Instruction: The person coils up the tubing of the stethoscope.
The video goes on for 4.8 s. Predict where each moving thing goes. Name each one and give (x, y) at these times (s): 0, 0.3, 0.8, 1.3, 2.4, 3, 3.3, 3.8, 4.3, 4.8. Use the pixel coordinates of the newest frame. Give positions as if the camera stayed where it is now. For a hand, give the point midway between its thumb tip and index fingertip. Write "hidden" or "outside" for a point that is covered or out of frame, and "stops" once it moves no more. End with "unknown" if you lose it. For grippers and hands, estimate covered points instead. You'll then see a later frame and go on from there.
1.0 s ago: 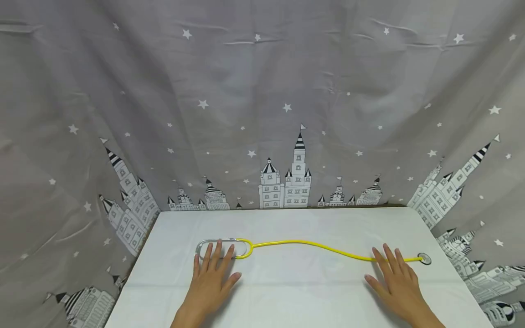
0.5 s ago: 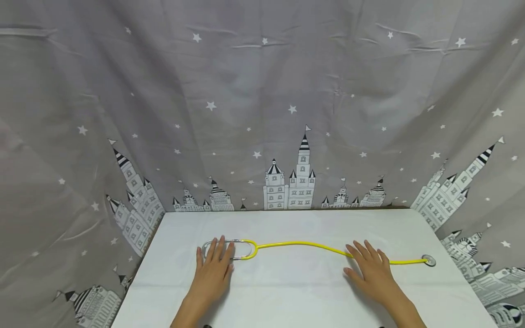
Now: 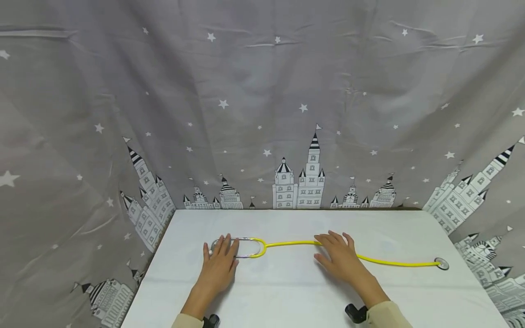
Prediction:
yellow stethoscope: (312, 242) (309, 242) (307, 247) (306, 240) (316, 241) (320, 239) (322, 237) (320, 232) (305, 244) (303, 256)
left hand: (228, 249) (230, 248) (233, 247) (233, 248) (236, 251) (243, 253) (246, 253) (251, 256) (262, 262) (274, 271)
right hand: (305, 246) (296, 246) (293, 247) (294, 240) (315, 242) (322, 241) (327, 238) (315, 233) (292, 238) (285, 246)

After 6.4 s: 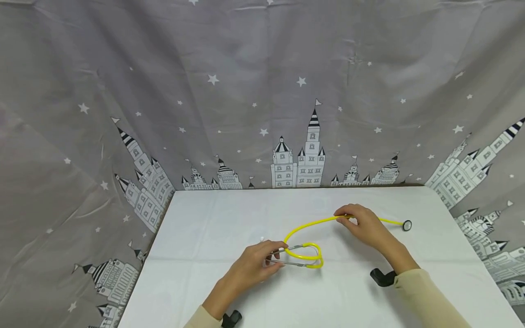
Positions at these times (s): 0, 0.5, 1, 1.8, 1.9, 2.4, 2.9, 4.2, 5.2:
yellow stethoscope: (307, 242) (308, 243) (307, 239) (294, 240) (292, 239) (286, 238) (288, 240) (310, 269) (322, 276)
left hand: (276, 256) (277, 256) (272, 250) (262, 238) (261, 237) (261, 236) (265, 240) (289, 277) (307, 273)
right hand: (326, 217) (334, 216) (331, 229) (327, 263) (325, 266) (318, 276) (315, 261) (297, 221) (301, 232)

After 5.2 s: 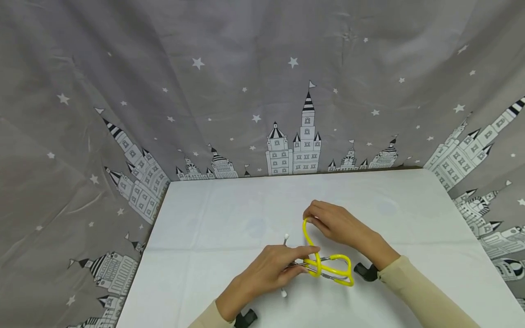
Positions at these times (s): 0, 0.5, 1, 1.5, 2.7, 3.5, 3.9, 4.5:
yellow stethoscope: (317, 262) (313, 265) (308, 263) (305, 262) (276, 224) (279, 226) (288, 231) (298, 247)
left hand: (303, 261) (297, 265) (294, 264) (292, 263) (258, 223) (261, 226) (269, 233) (281, 248)
right hand: (297, 220) (300, 225) (315, 213) (328, 209) (317, 262) (316, 250) (309, 233) (297, 219)

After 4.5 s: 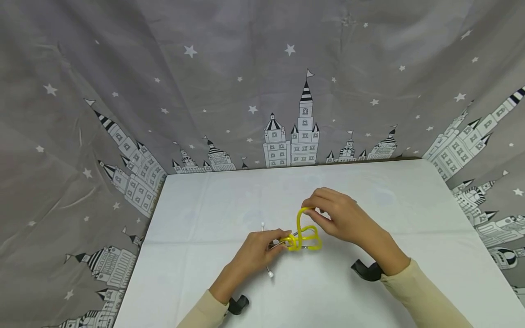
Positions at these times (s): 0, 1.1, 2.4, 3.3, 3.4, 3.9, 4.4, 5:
yellow stethoscope: (296, 240) (315, 257) (312, 262) (309, 260) (308, 260) (293, 235) (284, 223) (286, 225)
left hand: (279, 241) (299, 256) (298, 261) (296, 259) (294, 257) (278, 234) (270, 222) (271, 222)
right hand: (295, 213) (297, 217) (310, 217) (325, 214) (325, 216) (323, 234) (312, 256) (298, 269)

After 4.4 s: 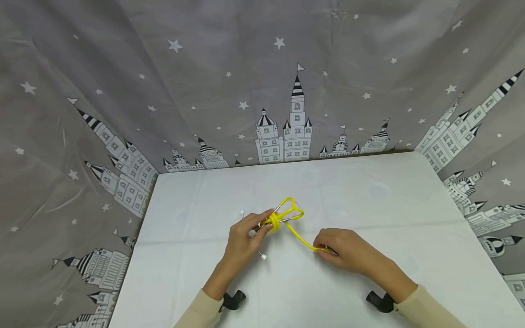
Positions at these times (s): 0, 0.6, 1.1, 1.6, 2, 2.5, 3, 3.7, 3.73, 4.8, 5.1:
yellow stethoscope: (278, 220) (280, 222) (282, 223) (293, 240) (305, 255) (312, 264) (314, 260) (311, 262) (312, 262) (295, 234) (292, 230)
left hand: (263, 219) (265, 219) (268, 221) (281, 237) (290, 251) (297, 261) (299, 256) (299, 258) (299, 258) (280, 232) (276, 227)
right hand: (306, 252) (292, 266) (295, 257) (301, 233) (300, 229) (301, 231) (304, 231) (314, 223) (314, 222) (298, 247) (296, 245)

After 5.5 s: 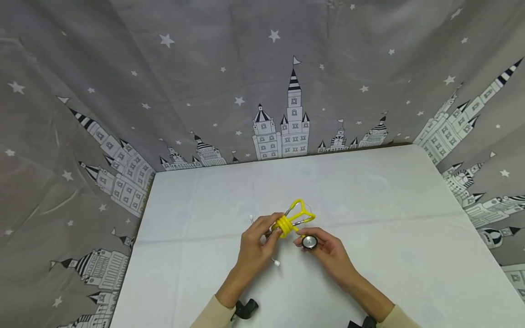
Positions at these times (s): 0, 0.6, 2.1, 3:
yellow stethoscope: (288, 225) (292, 227) (291, 237) (297, 241)
left hand: (273, 222) (276, 225) (276, 234) (275, 240)
right hand: (291, 239) (292, 236) (308, 229) (315, 239)

